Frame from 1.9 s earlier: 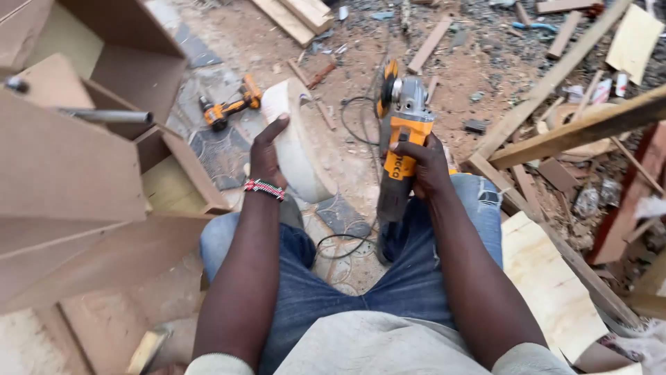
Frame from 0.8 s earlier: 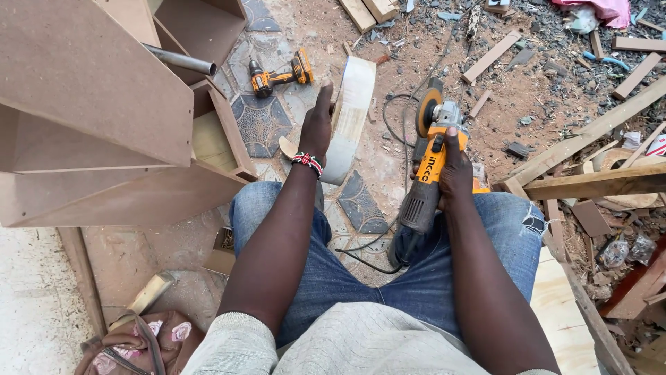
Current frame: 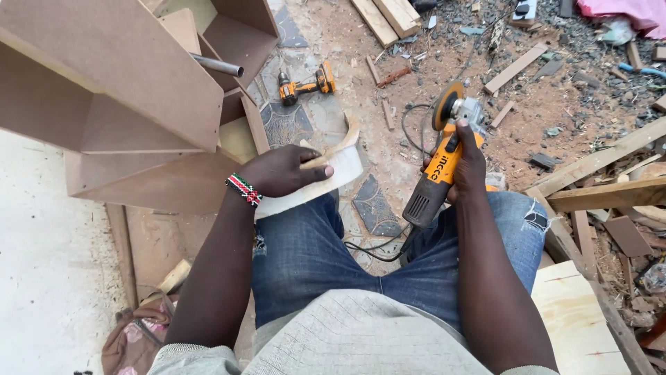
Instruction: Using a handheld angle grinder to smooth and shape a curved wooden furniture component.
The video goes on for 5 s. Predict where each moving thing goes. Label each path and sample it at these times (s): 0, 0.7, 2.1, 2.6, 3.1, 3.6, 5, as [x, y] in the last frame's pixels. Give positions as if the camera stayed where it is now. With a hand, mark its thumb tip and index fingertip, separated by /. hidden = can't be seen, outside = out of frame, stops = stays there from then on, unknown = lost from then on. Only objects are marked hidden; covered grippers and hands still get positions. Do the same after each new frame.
orange and grey angle grinder: [443, 161] [397, 174] [346, 168] [345, 165] [338, 164] [340, 166] [361, 164]
curved pale wooden piece: [317, 182] [288, 187] [263, 196] [263, 197] [265, 199] [265, 200] [268, 195]
left hand: [327, 172]/[318, 168] [291, 208]/[266, 179] [274, 216]/[239, 196] [273, 216]/[240, 196] [280, 215]/[247, 195] [281, 215]/[247, 195] [276, 215]/[240, 196]
right hand: [461, 122]/[447, 143] [381, 139]/[404, 142] [316, 163]/[336, 152] [317, 164]/[339, 148] [310, 161]/[331, 147] [315, 165]/[336, 152] [338, 162]/[358, 149]

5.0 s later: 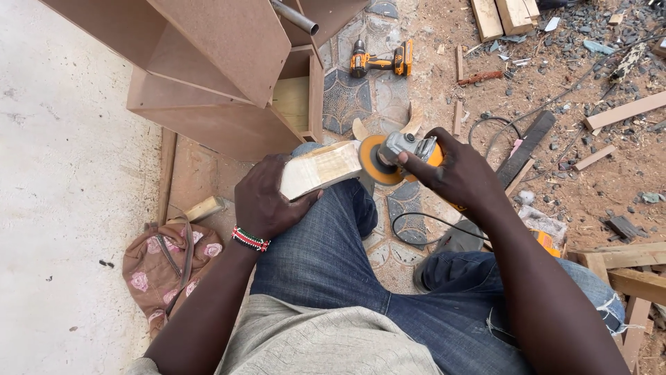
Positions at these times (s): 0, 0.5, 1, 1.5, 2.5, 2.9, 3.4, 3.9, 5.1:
orange and grey angle grinder: [429, 165] [433, 165] [418, 170] [426, 162] [420, 167] [420, 167] [421, 173] [423, 174] [415, 178]
left hand: [322, 192]/[292, 162] [322, 193]/[293, 163] [325, 193]/[298, 163] [335, 194]/[308, 163] [344, 191]/[315, 158] [343, 191]/[314, 157] [337, 189]/[308, 157] [334, 189]/[304, 158] [330, 189]/[300, 159]
right hand: [405, 156]/[429, 146] [407, 157]/[435, 145] [390, 176]/[416, 152] [393, 164]/[423, 141] [387, 170]/[415, 149] [385, 170]/[414, 147] [386, 177]/[414, 151] [389, 179]/[416, 151] [380, 187]/[406, 156]

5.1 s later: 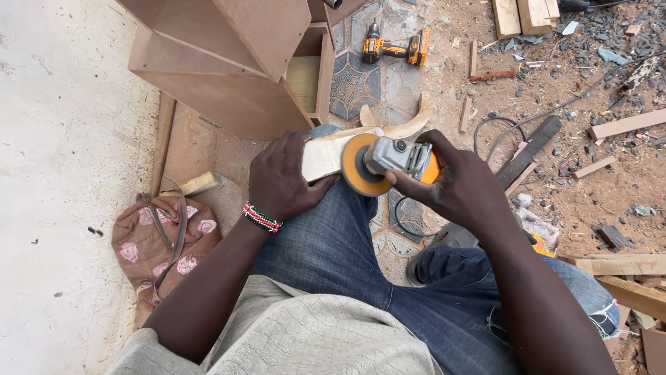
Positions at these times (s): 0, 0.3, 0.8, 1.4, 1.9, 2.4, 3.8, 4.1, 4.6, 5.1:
orange and grey angle grinder: [428, 171] [453, 177] [444, 184] [446, 182] [467, 174] [471, 174] [434, 196] [430, 199] [421, 204] [445, 185]
left hand: [338, 174]/[310, 139] [337, 174]/[308, 140] [336, 178]/[307, 144] [336, 179]/[306, 145] [311, 193]/[284, 154] [307, 189]/[285, 144] [332, 175]/[302, 144] stops
right hand: [392, 177]/[420, 148] [429, 163]/[446, 139] [425, 143]/[437, 149] [433, 136]/[441, 148] [456, 123]/[457, 140] [463, 130]/[468, 128] [413, 150]/[428, 142] [401, 166]/[423, 144] [387, 179]/[414, 147] [426, 137]/[434, 142]

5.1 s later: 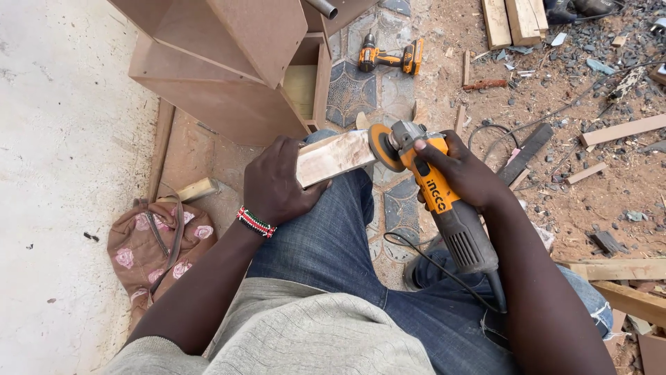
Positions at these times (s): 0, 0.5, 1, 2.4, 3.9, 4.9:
orange and grey angle grinder: [438, 190] [425, 193] [435, 188] [436, 191] [444, 208] [433, 207]
right hand: [419, 143]/[427, 148] [402, 148]/[419, 141] [417, 139]/[428, 139] [421, 141]/[425, 152] [417, 163]/[437, 162] [403, 166]/[423, 157]

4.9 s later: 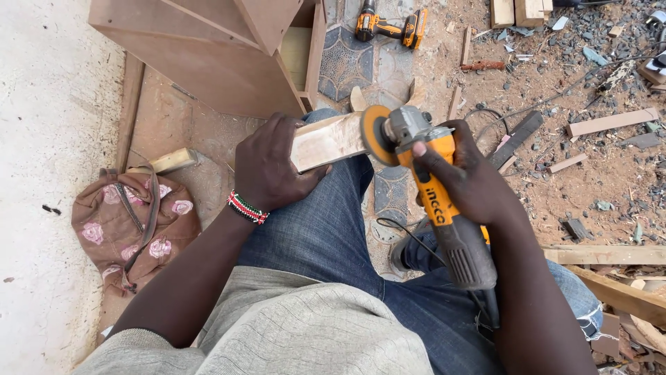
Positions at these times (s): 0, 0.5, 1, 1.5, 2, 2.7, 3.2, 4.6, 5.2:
orange and grey angle grinder: [437, 192] [438, 190] [445, 192] [445, 190] [449, 188] [452, 188] [439, 201] [457, 191] [418, 220]
curved pale wooden piece: [329, 141] [329, 140] [329, 138] [329, 137] [331, 138] [331, 134] [325, 137] [347, 141] [332, 146]
left hand: [330, 164]/[302, 128] [330, 163]/[302, 128] [327, 162]/[302, 124] [327, 164]/[301, 124] [326, 164]/[300, 125] [324, 164]/[298, 122] [329, 162]/[305, 125] [340, 163]/[316, 128] [341, 168]/[314, 131]
right hand: [411, 147]/[428, 138] [423, 138]/[433, 135] [429, 138]/[437, 136] [430, 136]/[438, 137] [438, 137]/[443, 139] [443, 140]/[446, 143] [407, 158]/[432, 138] [430, 140]/[452, 139] [391, 180]/[428, 155]

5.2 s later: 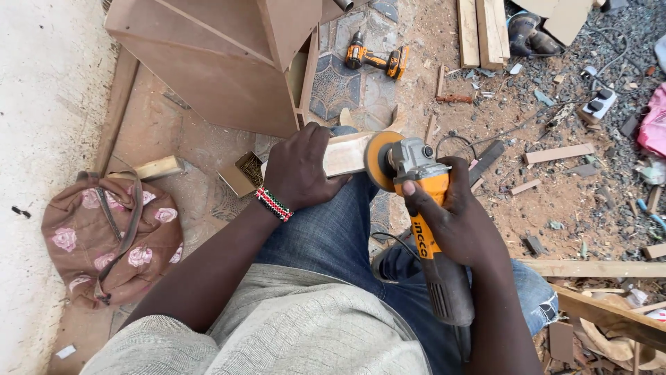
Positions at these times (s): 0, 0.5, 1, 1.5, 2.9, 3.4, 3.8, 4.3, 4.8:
orange and grey angle grinder: [427, 221] [425, 220] [431, 222] [435, 221] [450, 224] [441, 200] [454, 201] [447, 203] [439, 203]
curved pale wooden piece: [343, 155] [344, 160] [347, 160] [347, 156] [361, 139] [352, 139] [361, 137] [356, 138] [348, 141]
left hand: [350, 175]/[327, 140] [350, 176]/[333, 139] [350, 175]/[333, 140] [352, 173]/[332, 137] [356, 163]/[337, 120] [350, 162]/[327, 124] [352, 158]/[366, 127] [346, 157]/[340, 104] [347, 165]/[324, 124]
right hand: [405, 184]/[433, 165] [398, 184]/[433, 164] [409, 184]/[441, 168] [412, 180]/[439, 165] [457, 179]/[452, 187] [439, 149]/[436, 159] [458, 152]/[450, 161] [439, 153]/[434, 160] [438, 153]/[437, 159]

